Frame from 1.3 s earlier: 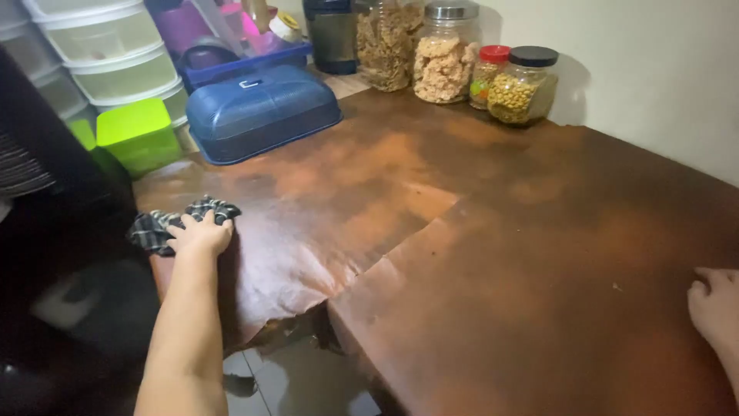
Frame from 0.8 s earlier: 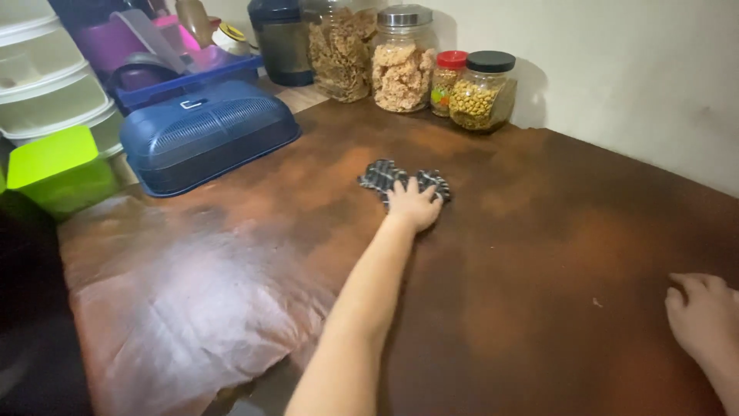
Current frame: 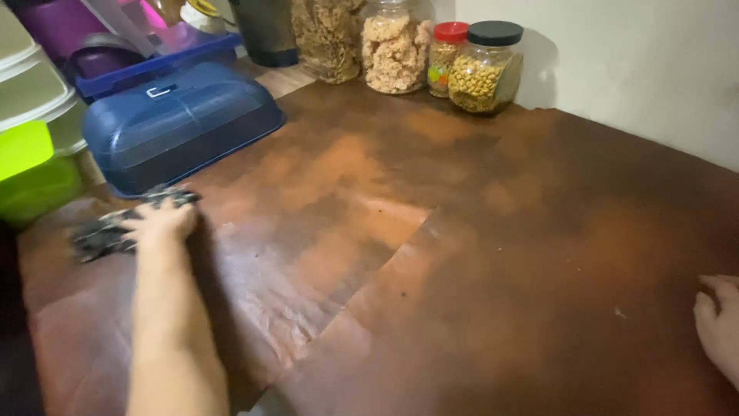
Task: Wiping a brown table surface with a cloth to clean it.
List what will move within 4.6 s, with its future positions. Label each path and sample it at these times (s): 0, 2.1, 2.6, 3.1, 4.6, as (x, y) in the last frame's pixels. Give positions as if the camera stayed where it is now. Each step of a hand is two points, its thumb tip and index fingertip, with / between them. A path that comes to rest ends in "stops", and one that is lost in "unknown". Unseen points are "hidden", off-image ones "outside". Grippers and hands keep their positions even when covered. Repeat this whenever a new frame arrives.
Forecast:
dark plaid cloth: (127, 225) (266, 206) (229, 249) (138, 282) (460, 236)
left hand: (187, 204)/(173, 198) (292, 231)/(288, 210) (273, 274)/(264, 249) (186, 301)/(173, 275) (467, 282)/(475, 250)

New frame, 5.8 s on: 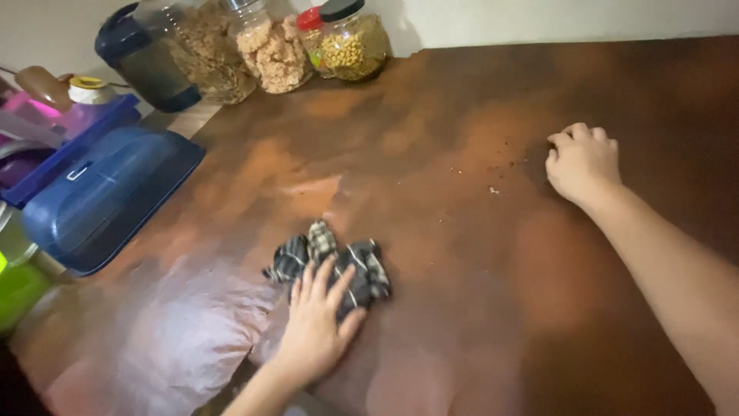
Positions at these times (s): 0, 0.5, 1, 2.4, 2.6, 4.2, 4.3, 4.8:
dark plaid cloth: (329, 266) (447, 195) (485, 158) hidden (475, 152) hidden (540, 77) (531, 58)
left hand: (362, 314)/(352, 269) (476, 208)/(470, 183) (425, 173)/(410, 161) (420, 179)/(404, 161) (416, 178)/(405, 163) (420, 179)/(406, 164) (419, 180)/(404, 165) (416, 185)/(398, 167)
right hand: (555, 151)/(553, 140) (523, 136)/(521, 127) (511, 172)/(499, 156) outside (475, 185)/(475, 160) (596, 88)/(622, 80) (504, 102)/(526, 97) (556, 85)/(563, 81)

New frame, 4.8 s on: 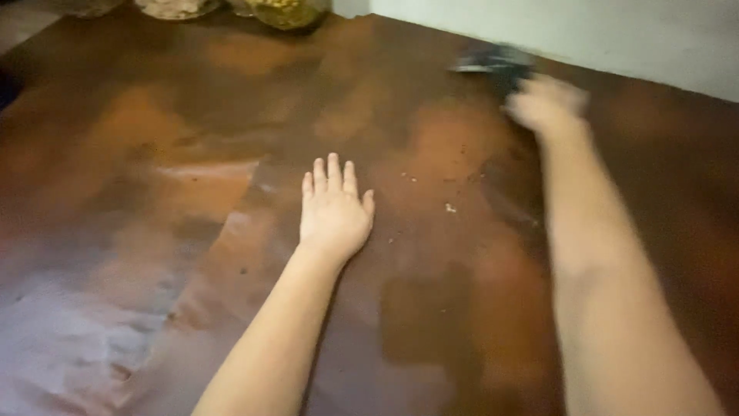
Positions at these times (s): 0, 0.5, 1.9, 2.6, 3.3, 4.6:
dark plaid cloth: (499, 65) hidden (476, 334) (691, 343) (705, 217) (483, 102)
left hand: (369, 194)/(346, 166) (369, 195)/(346, 169) (371, 192)/(351, 164) (381, 191)/(365, 166) (370, 196)/(358, 170) (282, 143)/(251, 137)

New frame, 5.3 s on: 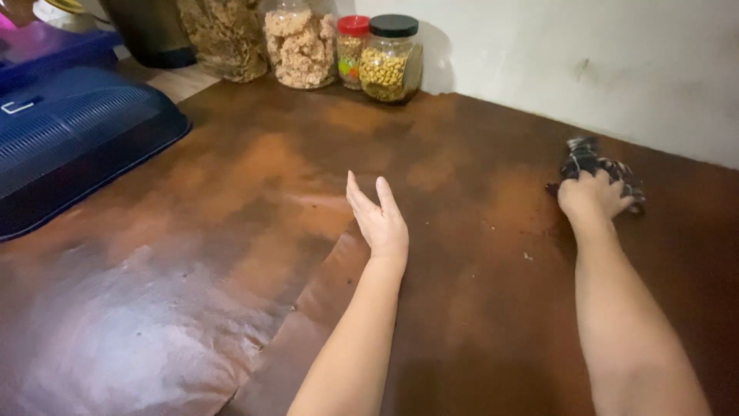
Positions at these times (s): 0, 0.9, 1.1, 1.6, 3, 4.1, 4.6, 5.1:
dark plaid cloth: (598, 171) (534, 277) (542, 283) (495, 279) (515, 366) (363, 340) outside (458, 255)
left hand: (378, 183)/(350, 173) (555, 316)/(536, 267) (549, 319)/(532, 277) (536, 338)/(492, 312) outside/(521, 372) (384, 388)/(368, 337) outside (482, 296)/(462, 271)
right hand: (572, 185)/(574, 180) (570, 256)/(563, 241) (596, 251)/(581, 239) (577, 250)/(571, 237) (580, 256)/(573, 242) (578, 256)/(572, 243) (576, 256)/(570, 241) (571, 252)/(564, 241)

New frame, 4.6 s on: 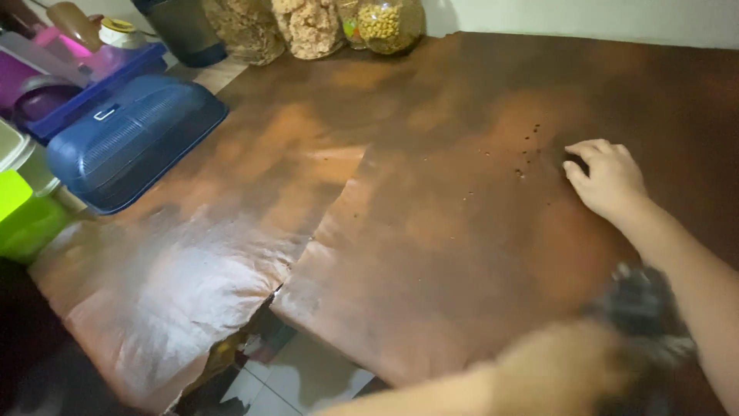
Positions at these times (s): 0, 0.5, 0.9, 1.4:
dark plaid cloth: (641, 318) (440, 173) (522, 172) (441, 144)
left hand: (608, 400)/(629, 374) (463, 205)/(449, 189) (527, 196)/(527, 164) (456, 167)/(442, 164)
right hand: (568, 162)/(566, 151) (566, 161)/(562, 152) (596, 158)/(600, 149) (586, 156)/(599, 146)

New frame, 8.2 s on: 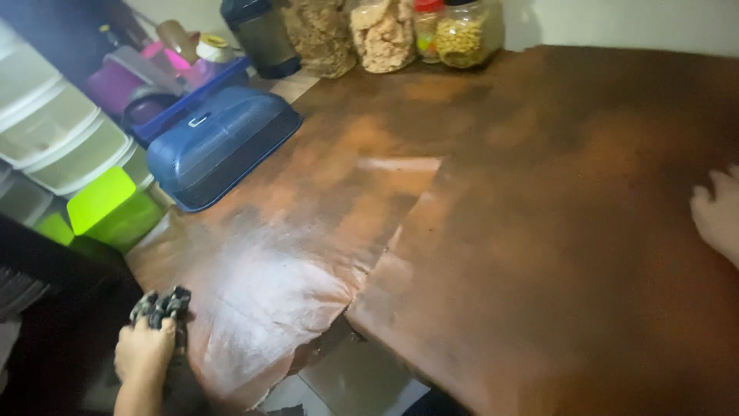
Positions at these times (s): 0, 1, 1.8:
dark plaid cloth: (164, 312) (358, 174) (427, 158)
left hand: (166, 320)/(151, 323) (365, 159)/(357, 136) (438, 137)/(444, 118)

